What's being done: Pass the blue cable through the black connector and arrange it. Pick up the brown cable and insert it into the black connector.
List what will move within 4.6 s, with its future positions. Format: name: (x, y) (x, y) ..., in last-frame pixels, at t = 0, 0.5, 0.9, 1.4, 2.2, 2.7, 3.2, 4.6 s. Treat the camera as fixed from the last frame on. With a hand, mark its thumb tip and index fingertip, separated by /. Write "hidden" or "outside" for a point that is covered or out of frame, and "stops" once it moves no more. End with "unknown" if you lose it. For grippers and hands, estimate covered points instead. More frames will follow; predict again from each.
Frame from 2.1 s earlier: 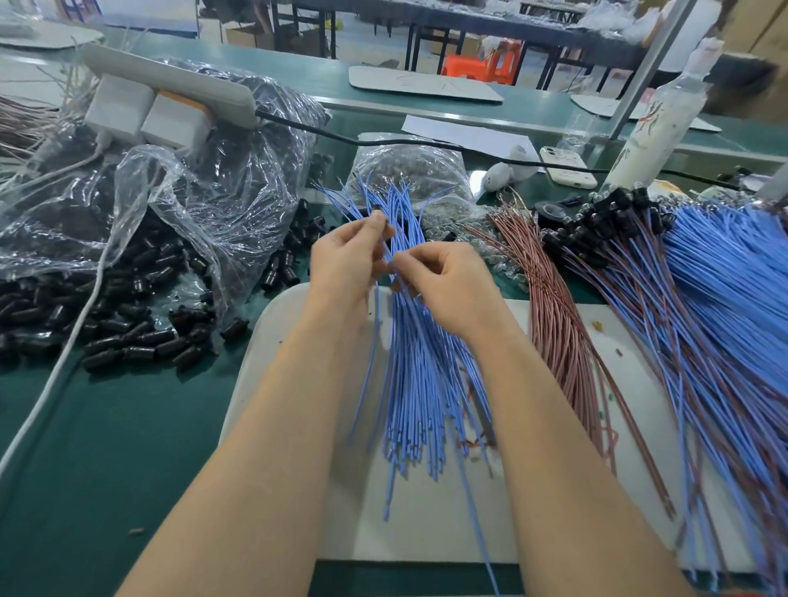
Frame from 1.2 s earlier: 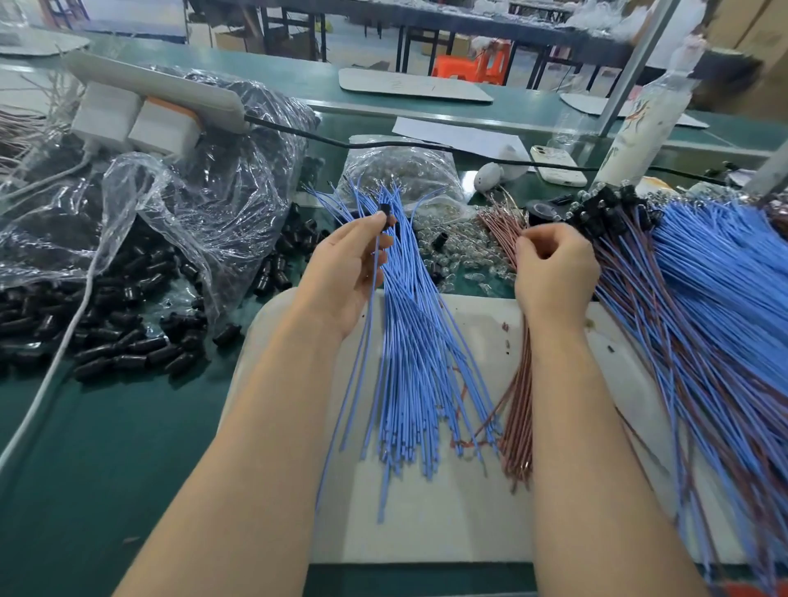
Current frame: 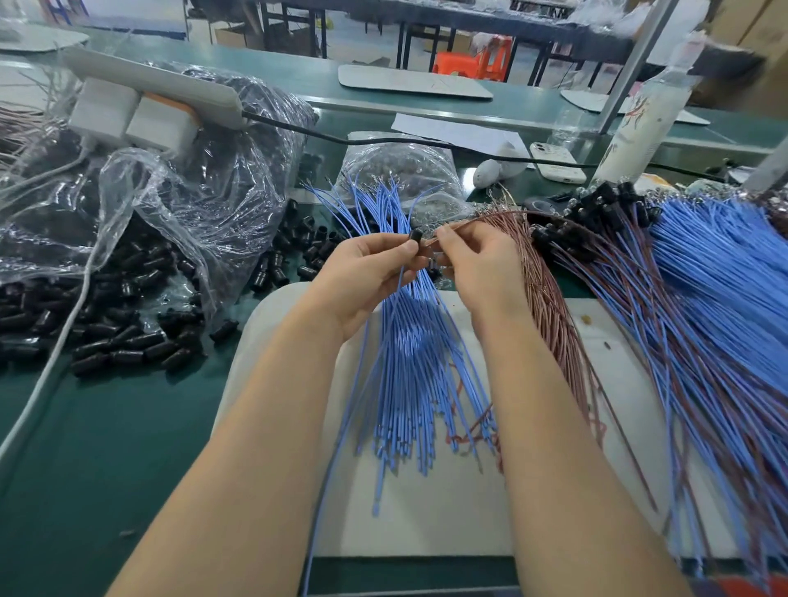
black connector: (416, 236) (418, 247) (424, 251) (428, 253) (376, 193) (381, 213) (396, 215) (393, 208)
blue cable: (348, 412) (341, 407) (326, 555) (336, 483) (350, 382) (354, 397) stops
brown cable: (554, 222) (599, 196) (589, 192) (559, 195) (458, 184) (423, 204) (379, 324) (334, 405)
left hand: (415, 247)/(421, 244) (415, 251)/(421, 244) (426, 253)/(429, 242) (430, 256)/(431, 245) (376, 201)/(399, 214) (377, 209)/(387, 220) (390, 212)/(406, 218) (393, 218)/(394, 216)
right hand: (442, 229)/(436, 238) (525, 200)/(513, 201) (517, 195)/(502, 202) (483, 200)/(471, 213) (374, 232)/(388, 215) (358, 280)/(373, 294) (358, 277)/(385, 311) (384, 247)/(388, 269)

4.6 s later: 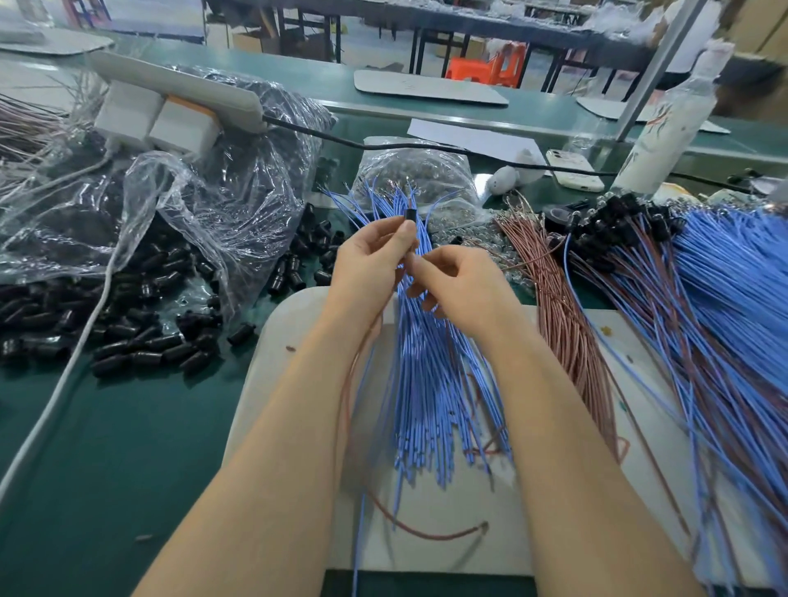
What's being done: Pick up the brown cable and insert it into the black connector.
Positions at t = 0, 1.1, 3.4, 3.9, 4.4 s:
black connector: (411, 215) (440, 207) (604, 143) (511, 161) (411, 180)
blue cable: (367, 400) (386, 408) (560, 368) (357, 181) (412, 407)
brown cable: (347, 412) (345, 404) (601, 315) (364, 160) (425, 407)
left hand: (411, 225)/(412, 223) (440, 209)/(452, 220) (600, 147)/(612, 159) outside (429, 196)/(441, 202)
right hand: (402, 255)/(405, 276) (482, 303)/(489, 305) (663, 241)/(640, 237) (380, 290)/(381, 314) (472, 208)/(437, 240)

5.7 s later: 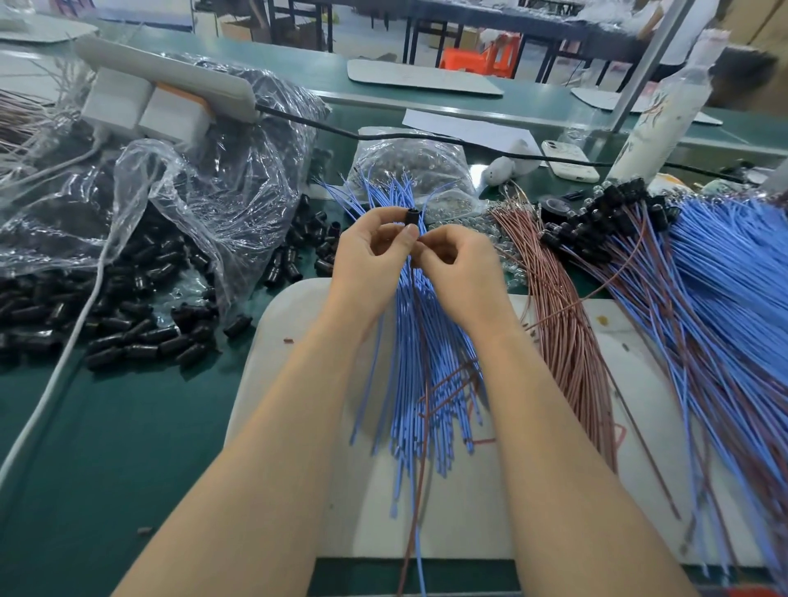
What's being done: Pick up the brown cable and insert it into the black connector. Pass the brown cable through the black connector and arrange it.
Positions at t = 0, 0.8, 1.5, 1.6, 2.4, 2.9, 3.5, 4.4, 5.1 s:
black connector: (412, 218) (410, 225) (408, 225) (410, 226) (419, 225) (423, 234) (424, 236) (418, 234) (403, 238)
blue cable: (415, 412) (413, 414) (413, 417) (412, 420) (409, 422) (406, 432) (406, 438) (377, 436) (369, 441)
brown cable: (426, 406) (423, 408) (420, 411) (418, 408) (409, 422) (406, 425) (404, 432) (381, 436) (366, 435)
left hand: (412, 228)/(412, 216) (414, 235)/(410, 222) (415, 237)/(411, 227) (417, 238)/(410, 227) (419, 241)/(421, 223) (422, 250)/(426, 234) (423, 252)/(428, 236) (404, 259)/(405, 263) (398, 247)/(407, 250)
right hand: (411, 241)/(413, 243) (400, 248)/(409, 258) (403, 246)/(410, 257) (404, 246)/(411, 259) (410, 250)/(412, 259) (421, 250)/(416, 246) (424, 250)/(423, 249) (408, 237)/(418, 231) (429, 230)/(429, 219)

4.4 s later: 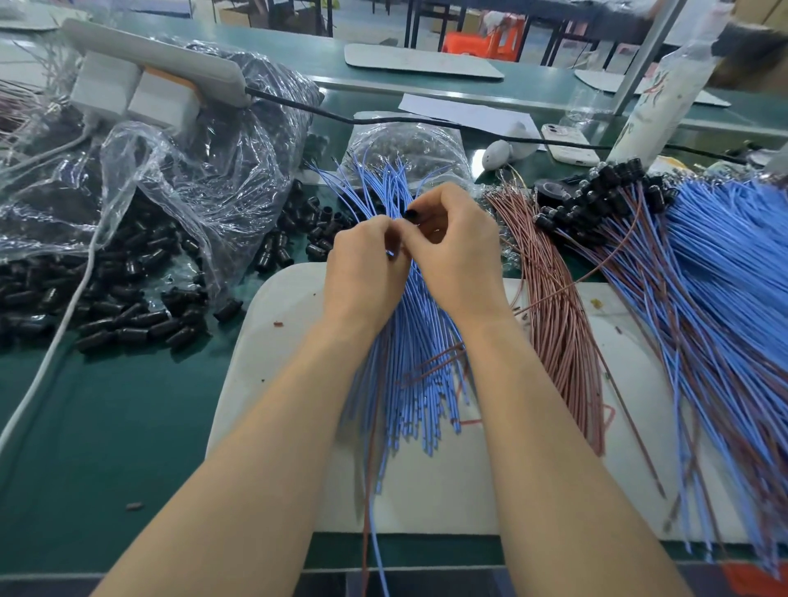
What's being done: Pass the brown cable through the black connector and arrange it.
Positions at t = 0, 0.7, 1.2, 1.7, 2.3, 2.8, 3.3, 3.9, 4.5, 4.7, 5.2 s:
black connector: (410, 217) (396, 222) (401, 221) (402, 223) (393, 226) (399, 229) (418, 226) (398, 217) stops
blue cable: (371, 418) (362, 424) (361, 421) (363, 421) (362, 424) (355, 424) (351, 407) (352, 409) (352, 408) (351, 408) (343, 410)
brown cable: (374, 418) (360, 418) (358, 422) (362, 421) (361, 418) (355, 418) (360, 407) (361, 402) (361, 401) (361, 402) (347, 410)
small clear bulb: hidden hidden hidden (421, 212) (406, 219) (410, 222) (458, 211) hidden hidden hidden hidden
left hand: (397, 243)/(398, 247) (390, 230)/(400, 234) (395, 226)/(402, 231) (393, 230)/(402, 236) (385, 224)/(387, 238) (383, 225)/(386, 237) (410, 229)/(415, 227) (395, 226)/(400, 217) (400, 223)/(400, 218) (400, 225)/(400, 218) (400, 231)/(399, 217)
right hand: (400, 220)/(410, 213) (420, 213)/(421, 201) (481, 261)/(472, 242) (424, 206)/(433, 199) (414, 209)/(414, 209) (416, 213)/(413, 214) (462, 209)/(463, 203) (474, 254)/(462, 241) (471, 247)/(451, 234) (459, 245)/(451, 234) (458, 248)/(450, 236)

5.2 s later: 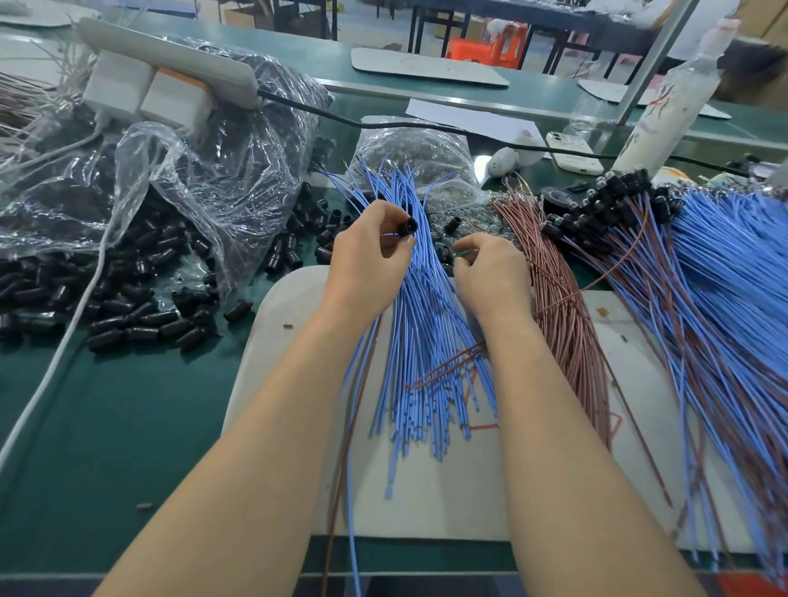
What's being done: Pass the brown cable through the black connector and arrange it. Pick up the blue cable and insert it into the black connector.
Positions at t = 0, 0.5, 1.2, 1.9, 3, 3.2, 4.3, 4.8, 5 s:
black connector: (408, 228) (405, 228) (414, 229) (434, 231) (435, 232) (432, 244) (580, 283) (644, 241) (653, 250)
blue cable: (348, 412) (348, 410) (341, 413) (332, 410) (338, 401) (337, 399) (451, 390) (543, 396) (535, 391)
brown cable: (352, 412) (353, 410) (347, 413) (349, 404) (369, 402) (371, 399) (462, 397) (548, 398) (544, 394)
small clear bulb: hidden (452, 221) (423, 225) (441, 227) hidden hidden (583, 279) (649, 234) hidden
left hand: (408, 236)/(408, 222) (410, 235)/(407, 223) (407, 241)/(422, 225) (429, 239)/(435, 229) (434, 242)/(433, 245) (433, 245)/(430, 253) (573, 284)/(566, 303) (637, 252)/(647, 251) (646, 259)/(655, 259)
right hand: (464, 254)/(456, 242) (454, 225)/(454, 215) (436, 221)/(421, 212) (446, 227)/(438, 215) (435, 225)/(429, 232) (431, 231)/(426, 238) (602, 289)/(591, 274) (709, 268)/(700, 248) (677, 234)/(663, 227)

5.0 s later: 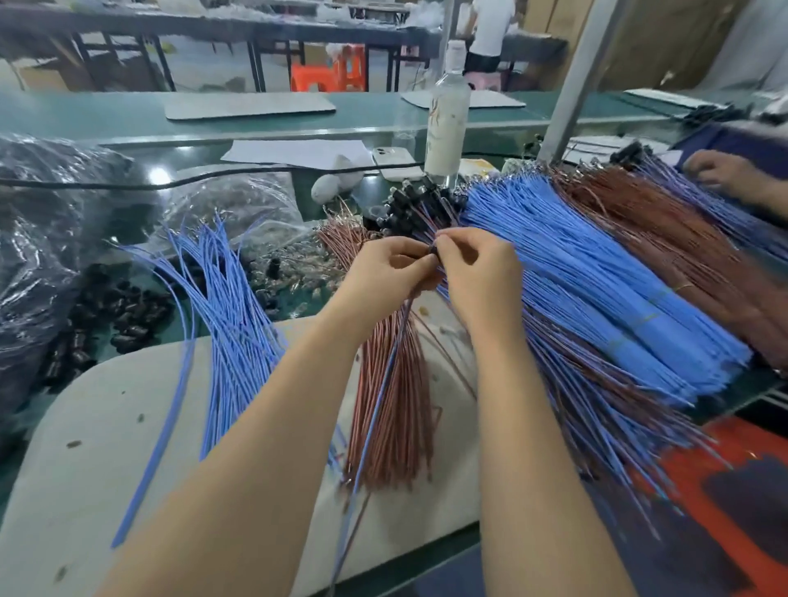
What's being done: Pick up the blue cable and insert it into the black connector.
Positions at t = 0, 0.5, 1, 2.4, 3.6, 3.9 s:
black connector: (435, 250) (459, 155) (419, 187) hidden hidden hidden
blue cable: (377, 406) (428, 355) (482, 353) hidden hidden hidden
brown cable: (385, 406) (451, 355) (487, 341) hidden hidden hidden
black connector: hidden hidden hidden hidden (167, 278) (193, 273)
left hand: (432, 259)/(439, 258) (468, 154)/(470, 168) (450, 188)/(414, 184) outside (181, 278)/(173, 279) (196, 282)/(192, 267)
right hand: (445, 233)/(438, 228) (463, 193)/(439, 202) (508, 251)/(501, 254) (89, 336)/(95, 318) (233, 317)/(265, 290) (239, 324)/(250, 316)

